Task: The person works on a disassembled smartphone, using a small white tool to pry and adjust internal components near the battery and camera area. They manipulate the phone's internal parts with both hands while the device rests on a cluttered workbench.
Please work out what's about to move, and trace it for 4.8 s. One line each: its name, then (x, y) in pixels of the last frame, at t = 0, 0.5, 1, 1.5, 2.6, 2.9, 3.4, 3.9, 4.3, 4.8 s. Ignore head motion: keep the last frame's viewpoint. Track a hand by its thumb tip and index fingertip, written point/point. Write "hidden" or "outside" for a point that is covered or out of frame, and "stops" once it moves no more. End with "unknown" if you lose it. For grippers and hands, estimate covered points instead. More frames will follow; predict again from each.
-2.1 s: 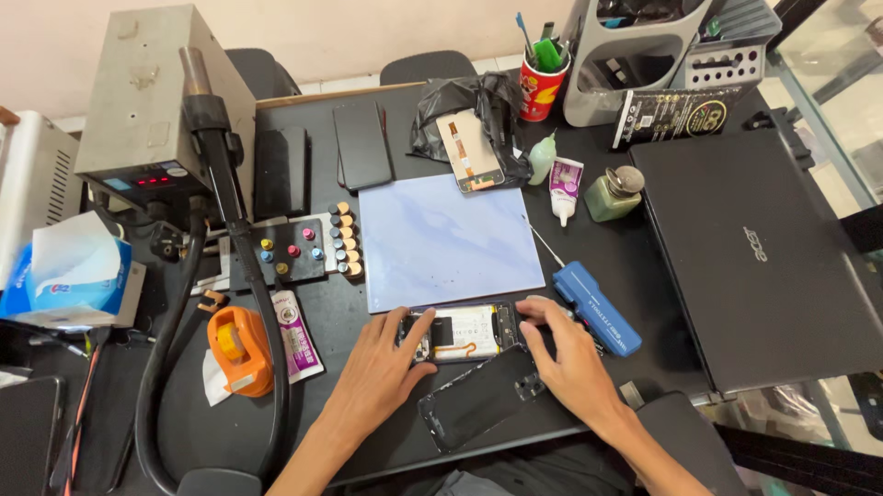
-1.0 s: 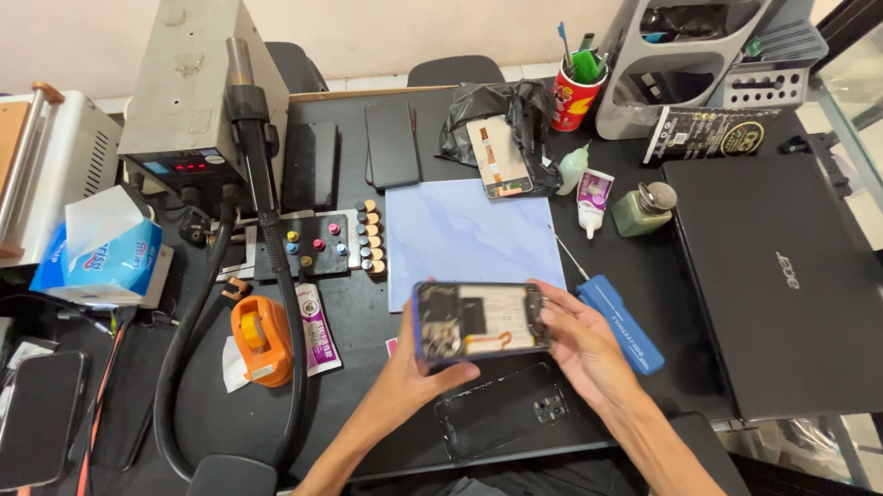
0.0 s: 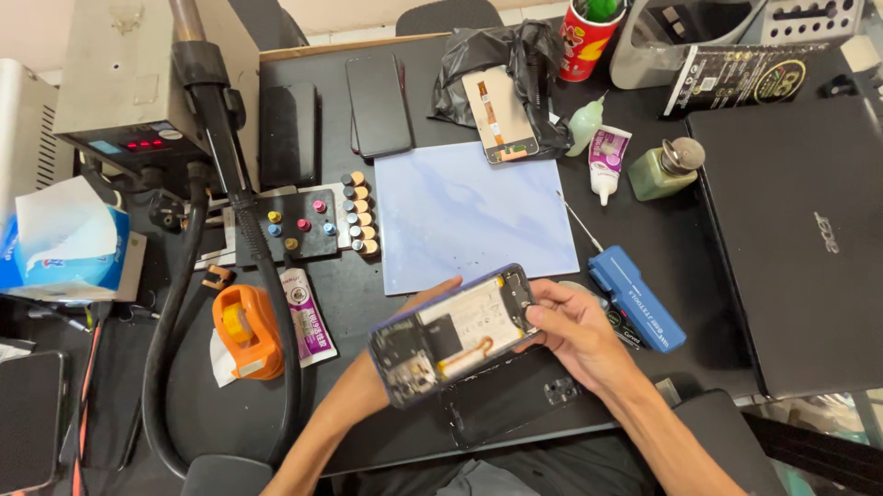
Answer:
disassembled smartphone with exposed battery: (454, 335) (435, 392) (446, 396) (446, 400) (447, 401) (444, 403) (441, 403) (438, 405) (435, 404) (434, 412)
left hand: (458, 368)/(455, 285) (403, 298)/(476, 353) (423, 316)/(478, 317) (426, 317)/(472, 305) (426, 317)/(469, 302) (430, 318)/(470, 306) (430, 319)/(469, 308) (427, 313)/(479, 375) (423, 311)/(477, 364) (437, 320)/(476, 364)
right hand: (535, 312)/(514, 297) (454, 317)/(437, 311) (469, 325)/(458, 325) (464, 329)/(462, 332) (466, 328)/(449, 329) (462, 331)/(454, 332) (461, 329)/(449, 331) (457, 324)/(438, 324) (460, 334)/(450, 316) (468, 341)/(471, 334)

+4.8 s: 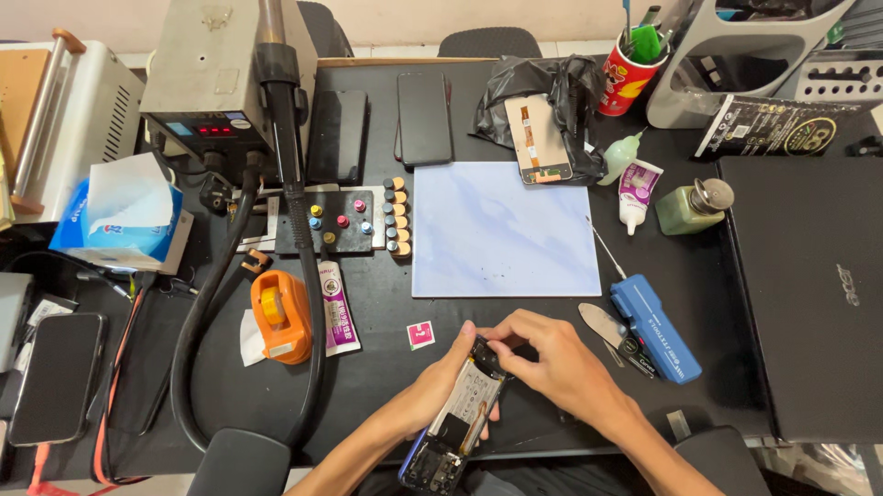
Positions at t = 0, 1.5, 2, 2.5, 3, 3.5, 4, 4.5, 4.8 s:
left hand: (465, 325)/(498, 374) (458, 318)/(501, 383) (465, 330)/(503, 334) (462, 326)/(504, 331) (463, 329)/(505, 339) (455, 318)/(502, 386) stops
right hand: (495, 349)/(498, 342) (486, 338)/(472, 334) (496, 344)/(485, 346) (493, 340)/(480, 344) (496, 343)/(480, 343) (491, 337)/(477, 337) (490, 337)/(476, 336) (489, 336)/(480, 339) (490, 334)/(481, 341)

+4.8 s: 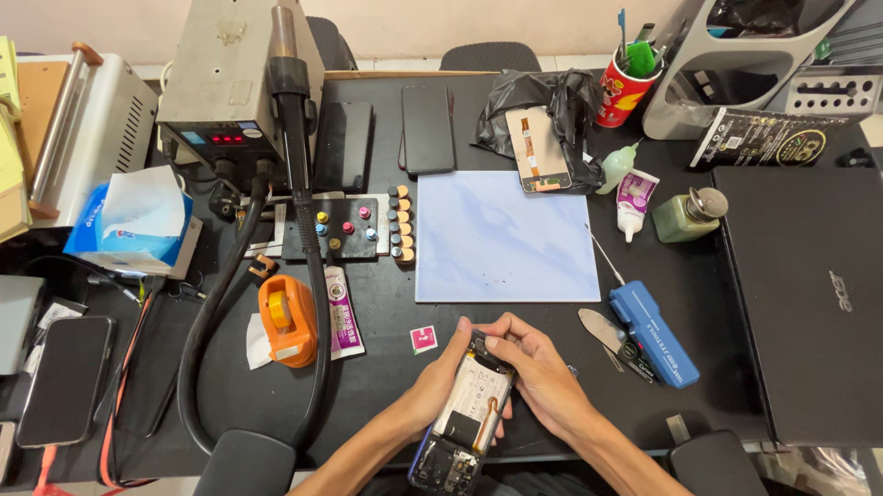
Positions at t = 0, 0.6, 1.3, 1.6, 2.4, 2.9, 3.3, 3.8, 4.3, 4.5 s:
left hand: (462, 320)/(505, 391) (463, 323)/(507, 391) (459, 318)/(506, 389) (463, 323)/(508, 390) (462, 317)/(509, 384) (470, 328)/(505, 399) (472, 331)/(509, 386) (474, 335)/(508, 381) (470, 326)/(501, 386) (469, 322)/(508, 374)
right hand: (493, 337)/(484, 343) (493, 339)/(485, 345) (494, 342)/(486, 341) (491, 339)/(490, 347) (495, 336)/(481, 333) (494, 348)/(494, 341) (500, 360)/(500, 345) (496, 361)/(510, 349) (490, 367)/(505, 350) (494, 357)/(504, 346)

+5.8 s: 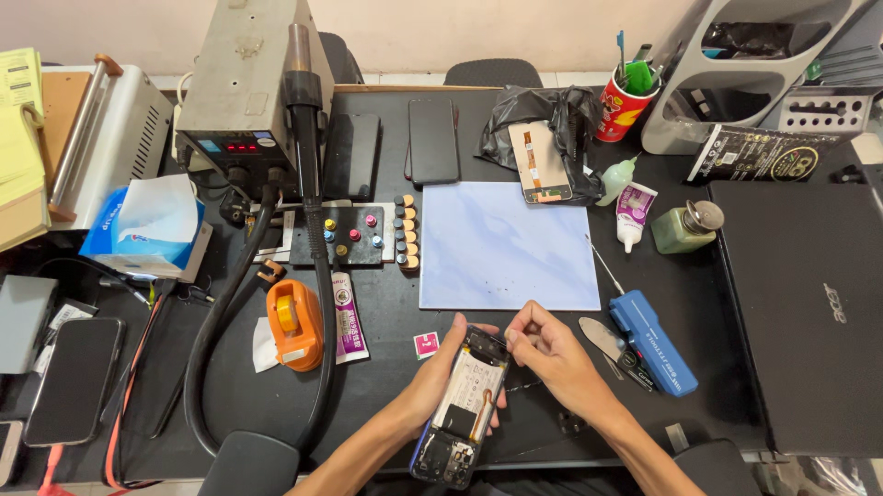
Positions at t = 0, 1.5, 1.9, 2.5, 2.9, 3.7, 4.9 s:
disassembled smartphone with exposed battery: (462, 406) (469, 365) (472, 354) (452, 330) stops
left hand: (457, 315)/(502, 338) (441, 299)/(493, 323) (492, 368)/(482, 285) (483, 336)/(475, 288) stops
right hand: (509, 337)/(513, 343) (520, 316)/(508, 320) (526, 311)/(507, 311) (519, 314)/(504, 327) (522, 311)/(494, 318) (516, 319)/(497, 315) (516, 318)/(499, 316)

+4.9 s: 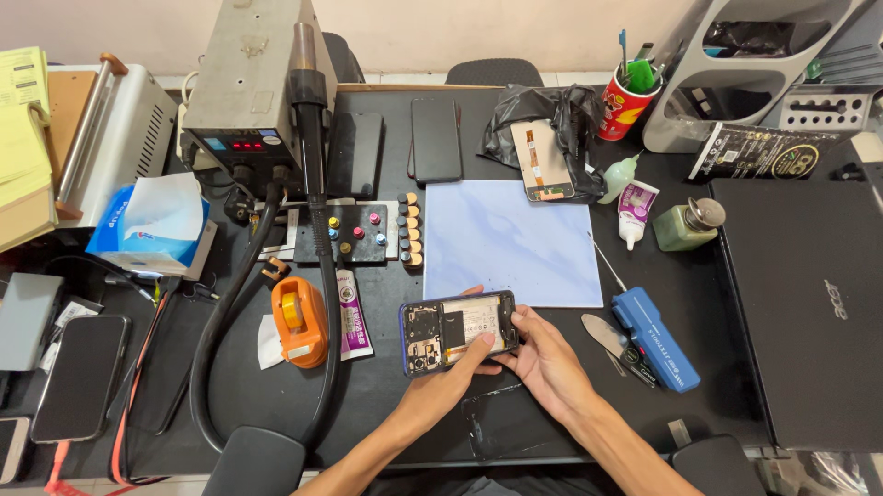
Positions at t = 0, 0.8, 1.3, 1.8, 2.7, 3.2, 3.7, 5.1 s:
left hand: (487, 337)/(479, 289) (488, 336)/(481, 289) (482, 333)/(477, 291) (488, 339)/(482, 294) (498, 354)/(490, 303) (477, 337)/(492, 351) (491, 347)/(504, 361) (491, 347)/(486, 299)
right hand: (519, 316)/(501, 314) (522, 308)/(499, 315) (517, 310)/(493, 316) (521, 309)/(503, 320) (535, 305)/(510, 323) (523, 316)/(504, 300) (533, 308)/(513, 313) (533, 306)/(508, 308)

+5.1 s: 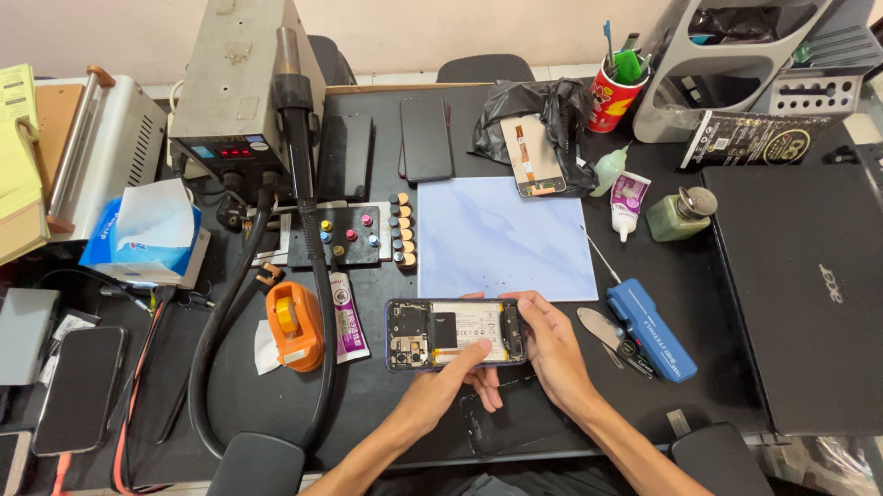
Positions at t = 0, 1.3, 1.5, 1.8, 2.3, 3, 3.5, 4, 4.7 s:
left hand: (483, 344)/(478, 296) (480, 336)/(491, 337) (480, 341)/(477, 300) (496, 347)/(504, 353) (503, 359)/(508, 358) (490, 347)/(477, 296) stops

